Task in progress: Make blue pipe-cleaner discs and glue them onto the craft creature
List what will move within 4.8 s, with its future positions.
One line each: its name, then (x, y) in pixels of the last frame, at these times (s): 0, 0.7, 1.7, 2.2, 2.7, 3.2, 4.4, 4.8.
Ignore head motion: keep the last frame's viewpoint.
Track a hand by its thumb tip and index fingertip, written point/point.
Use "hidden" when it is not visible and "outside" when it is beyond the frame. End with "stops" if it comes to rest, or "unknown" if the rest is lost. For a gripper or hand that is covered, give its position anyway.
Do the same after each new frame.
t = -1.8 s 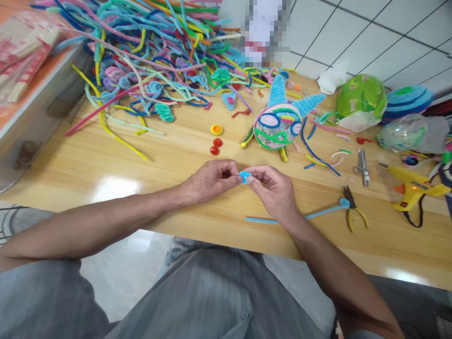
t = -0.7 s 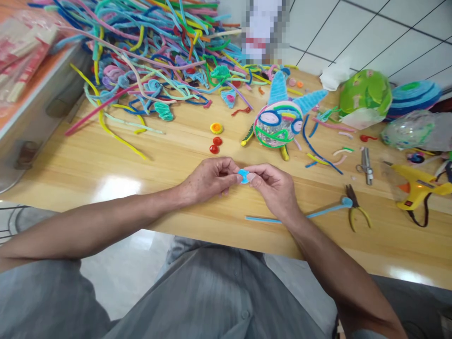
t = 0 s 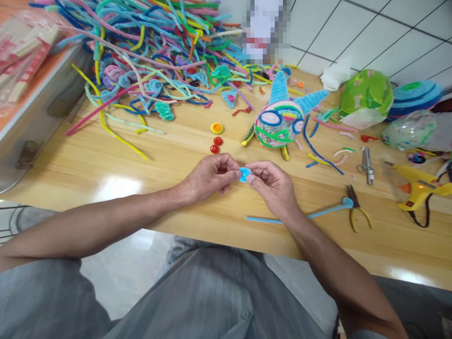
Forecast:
left hand: (247, 176)/(237, 176) (224, 162)/(228, 165) (268, 187)/(251, 185) (265, 181)/(264, 180) (251, 179)/(251, 187) (267, 173)/(258, 174) (289, 175)/(284, 175) (259, 171)/(248, 178)
right hand: (245, 176)/(245, 170) (257, 172)/(246, 169) (258, 179)/(254, 170) (268, 176)/(262, 169) (258, 175)/(258, 171) (274, 168)/(271, 163) (306, 164)/(302, 165) (286, 176)/(278, 175)

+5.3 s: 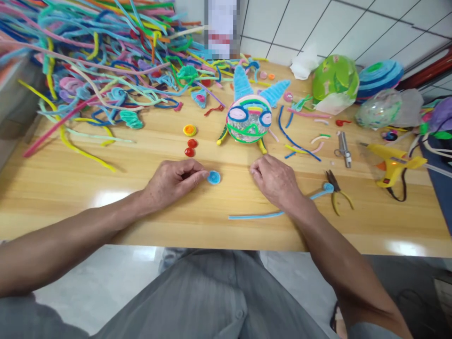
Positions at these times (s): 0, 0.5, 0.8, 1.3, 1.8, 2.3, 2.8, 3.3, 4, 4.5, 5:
left hand: (208, 174)/(204, 179) (206, 180)/(206, 183) (202, 176)/(205, 176) (204, 181)/(209, 181) (209, 193)/(214, 180) (210, 196)/(213, 183) (211, 197)/(211, 188) stops
right hand: (255, 169)/(253, 173) (258, 167)/(258, 169) (285, 164)/(291, 168) (217, 181)/(215, 176) (221, 178)/(213, 172) (220, 179)/(214, 174) stops

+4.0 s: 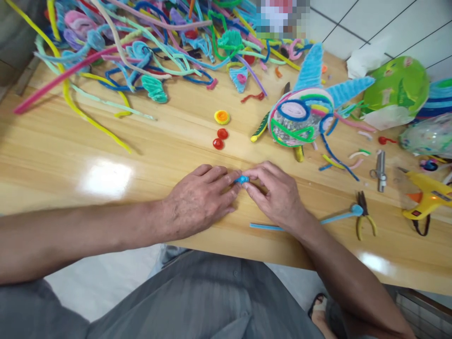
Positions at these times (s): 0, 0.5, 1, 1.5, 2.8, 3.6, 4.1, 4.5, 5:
blue coiled pipe-cleaner disc: (242, 180) (243, 180) (241, 180) (241, 179) (244, 178) (234, 170) stops
left hand: (234, 201)/(239, 187) (234, 200)/(240, 186) (235, 199)/(239, 189) (238, 184)/(239, 174) (240, 198)/(245, 181) (216, 148)/(219, 139) (216, 149)/(215, 148) stops
right hand: (247, 182)/(242, 180) (248, 182)/(242, 181) (247, 183)/(244, 178) (246, 185)/(245, 176) (278, 184)/(263, 182) (341, 193)/(323, 189) (335, 161)/(335, 156) (334, 153)/(336, 150) (340, 154)/(342, 152)

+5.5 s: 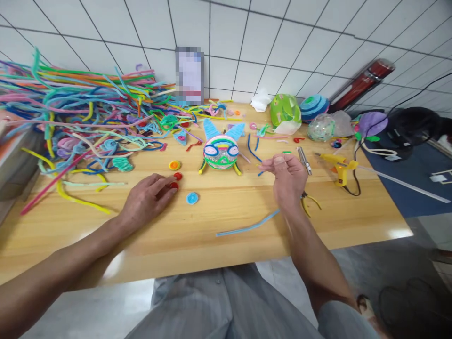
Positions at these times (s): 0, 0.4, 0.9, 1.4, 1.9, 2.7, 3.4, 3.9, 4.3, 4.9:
long light blue pipe cleaner: (254, 226) (254, 226) (254, 226) (254, 226) (254, 226) (254, 226) (254, 226) (254, 226) (254, 226) (269, 203)
left hand: (174, 188)/(177, 179) (177, 190)/(176, 182) (176, 188)/(174, 179) (177, 188)/(175, 181) (174, 189)/(176, 183) (173, 191)/(176, 186) (173, 189)/(175, 185) (180, 200)/(184, 190) (192, 195)/(193, 183) (211, 224)/(213, 218)
right hand: (277, 155)/(273, 160) (279, 158)/(277, 156) (273, 159)/(277, 154) (278, 161)/(284, 157) (270, 158)/(275, 154) (265, 158)/(271, 151) (279, 152)/(276, 152) (236, 191)/(233, 193) (237, 188)/(236, 189) (225, 212)/(225, 216)

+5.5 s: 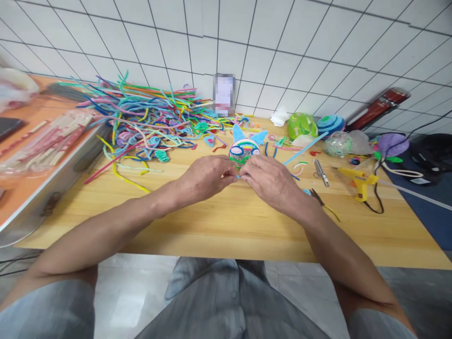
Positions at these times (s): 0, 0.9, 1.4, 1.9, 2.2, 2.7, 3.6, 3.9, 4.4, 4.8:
long light blue pipe cleaner: (291, 159) (307, 161) (307, 163) (310, 165) (252, 145) (269, 167) (273, 179) (259, 175) (261, 175) (262, 177)
right hand: (242, 174)/(242, 180) (249, 139)/(241, 148) (244, 139)/(239, 144) (247, 142)/(249, 150) (251, 144)/(254, 151) (249, 146)/(254, 153) (246, 155)/(258, 165) (249, 138)/(256, 150) (245, 143)/(253, 153) (246, 144)/(254, 156)

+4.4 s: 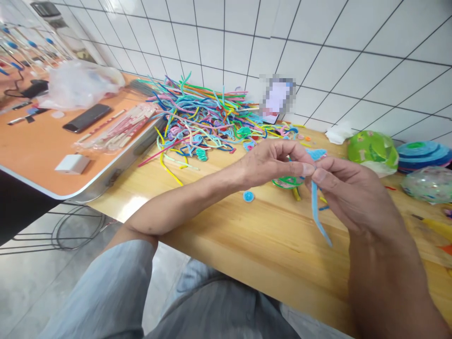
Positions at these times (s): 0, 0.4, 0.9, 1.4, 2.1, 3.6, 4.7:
long light blue pipe cleaner: (315, 209) (320, 214) (317, 216) (305, 211) (296, 213) (313, 218) (317, 220)
left hand: (322, 175)/(309, 172) (320, 177)/(302, 171) (330, 167)/(305, 168) (316, 157)/(302, 164) (310, 165)/(305, 169) (306, 171)/(299, 171) (307, 171)/(298, 173)

